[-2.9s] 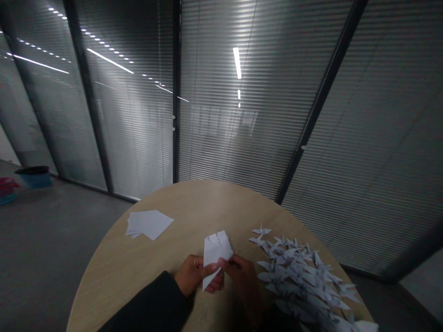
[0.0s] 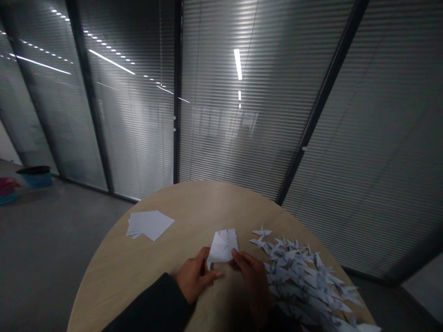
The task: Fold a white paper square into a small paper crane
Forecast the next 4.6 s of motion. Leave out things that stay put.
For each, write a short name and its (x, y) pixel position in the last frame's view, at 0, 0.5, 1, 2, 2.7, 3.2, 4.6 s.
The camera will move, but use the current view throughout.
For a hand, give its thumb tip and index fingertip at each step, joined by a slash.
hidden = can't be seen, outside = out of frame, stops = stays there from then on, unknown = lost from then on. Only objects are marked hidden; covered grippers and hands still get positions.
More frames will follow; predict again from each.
folded white paper with printed text: (224, 246) (216, 250) (214, 253) (210, 258) (208, 253) (208, 247) (216, 251)
left hand: (222, 271)/(216, 257) (216, 264)/(210, 240) (209, 249)/(209, 243) (214, 264)/(211, 255) (208, 257)/(208, 246) (203, 250)/(208, 243) (219, 272)/(222, 249)
right hand: (232, 248)/(232, 267) (226, 252)/(228, 268) (227, 254)/(228, 267) (219, 268)/(209, 262) (225, 264)/(217, 264) (211, 273)/(205, 271) (221, 261)/(227, 246)

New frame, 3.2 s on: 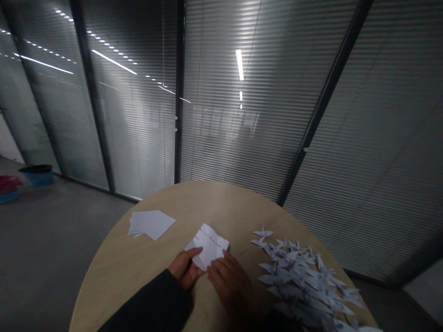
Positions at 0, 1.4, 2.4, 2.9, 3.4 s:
folded white paper with printed text: (209, 247) (217, 252) (216, 252) (218, 258) (218, 257)
left hand: (205, 250)/(209, 243) (221, 273)/(224, 250) (218, 261)/(211, 250) (219, 265)/(215, 257) (209, 252)/(213, 256)
right hand: (213, 273)/(206, 271) (223, 262)/(228, 246) (220, 264)/(220, 261) unknown

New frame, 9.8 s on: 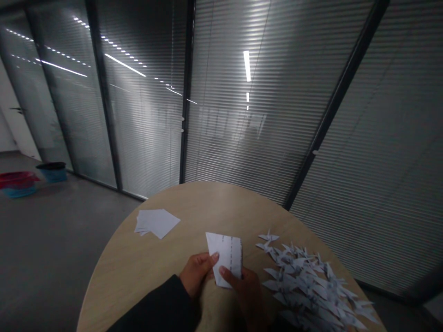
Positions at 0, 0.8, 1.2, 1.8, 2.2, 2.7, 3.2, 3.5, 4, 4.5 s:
folded white paper with printed text: (226, 257) (227, 261) (230, 257) (234, 305) (231, 300) (236, 295) (236, 289) (230, 302) (225, 306) (221, 307)
left hand: (218, 252)/(220, 268) (222, 258)/(226, 271) (224, 260)/(227, 275) (235, 299)/(225, 300) (232, 282)/(218, 297) (230, 279)/(226, 296) (227, 272)/(223, 290) (230, 274)/(217, 289) (234, 278)/(217, 291) (232, 276)/(212, 287)

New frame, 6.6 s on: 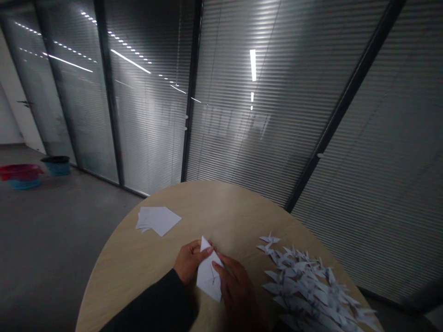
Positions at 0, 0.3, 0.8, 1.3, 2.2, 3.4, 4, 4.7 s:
folded white paper with printed text: (209, 272) (212, 273) (214, 282) (213, 286) (212, 287) (215, 283) (213, 284) (212, 288)
left hand: (214, 249)/(212, 247) (219, 251)/(215, 254) (225, 261)/(221, 261) (221, 252)/(217, 251) (216, 245)/(216, 251) (221, 252)/(219, 268) stops

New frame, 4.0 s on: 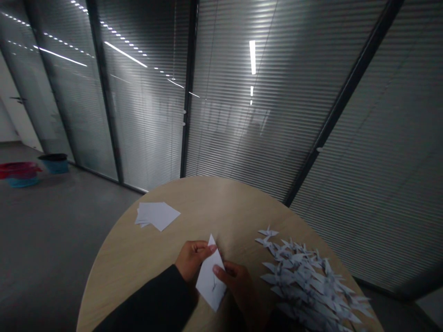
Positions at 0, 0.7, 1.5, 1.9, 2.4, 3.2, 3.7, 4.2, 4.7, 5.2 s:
folded white paper with printed text: (211, 275) (210, 279) (210, 286) (203, 272) (188, 248) (209, 271) (208, 273) (208, 272) (208, 276) (214, 302)
left hand: (219, 245)/(218, 257) (219, 245)/(218, 259) (227, 258)/(221, 265) (216, 241)/(213, 250) (194, 222)/(190, 226) (218, 245)/(214, 246) (211, 236)/(208, 240) (208, 234)/(208, 239) (209, 234)/(203, 246) (218, 252)/(211, 268)
right hand: (212, 268)/(213, 277) (212, 273)/(211, 278) (215, 266)/(215, 280) (214, 267)/(212, 281) (225, 258)/(220, 269) (217, 263)/(214, 275) (216, 264)/(212, 276) (217, 264)/(214, 278) (216, 267)/(215, 282) (217, 265)/(220, 279)

